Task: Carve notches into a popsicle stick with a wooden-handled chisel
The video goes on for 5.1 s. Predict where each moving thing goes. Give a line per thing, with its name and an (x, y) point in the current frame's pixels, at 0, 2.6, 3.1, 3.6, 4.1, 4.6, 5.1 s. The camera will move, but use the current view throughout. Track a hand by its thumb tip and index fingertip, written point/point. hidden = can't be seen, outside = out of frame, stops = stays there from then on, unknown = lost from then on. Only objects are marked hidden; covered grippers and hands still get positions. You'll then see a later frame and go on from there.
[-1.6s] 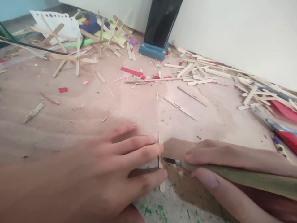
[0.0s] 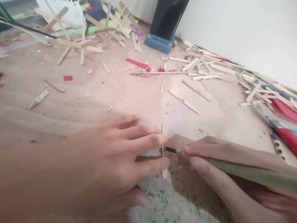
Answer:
wooden-handled chisel: (232, 169) (233, 145) (228, 155) (223, 142) (219, 132) (233, 142) (243, 177)
left hand: (152, 192)/(168, 162) (149, 177)/(174, 167) (154, 194)/(171, 166) (156, 200)/(170, 166) (158, 199)/(169, 168) (160, 200)/(170, 164) (155, 197)/(170, 167)
right hand: (187, 165)/(189, 153) (205, 144)/(205, 146) (189, 159)/(192, 142) unknown

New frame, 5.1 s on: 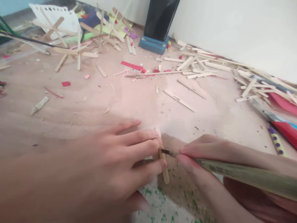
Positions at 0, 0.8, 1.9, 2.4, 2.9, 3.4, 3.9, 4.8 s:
wooden-handled chisel: (230, 170) (216, 138) hidden hidden (227, 153) (210, 131) (211, 128) (212, 128)
left hand: (152, 195)/(166, 166) (161, 193)/(166, 163) (158, 197)/(164, 160) (155, 200)/(163, 158) (156, 199)/(164, 161) (154, 189)/(166, 164) (155, 195)/(166, 167) (155, 191)/(166, 167)
right hand: (181, 157)/(182, 158) (192, 145)/(191, 155) unknown

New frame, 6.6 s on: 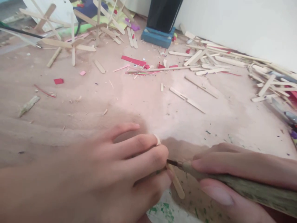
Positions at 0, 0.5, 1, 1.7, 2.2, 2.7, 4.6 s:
wooden-handled chisel: hidden (223, 136) (246, 133) (274, 141) (266, 155) hidden (281, 147)
wooden popsicle stick: (170, 167) (168, 168) (156, 179) (157, 153) (156, 152) (153, 156) (154, 153)
left hand: (160, 205)/(166, 175) (156, 208)/(167, 177) (140, 168)/(157, 168) (141, 157)/(150, 160) (151, 176)/(148, 175) (153, 171)/(160, 141) (158, 189)/(165, 140)

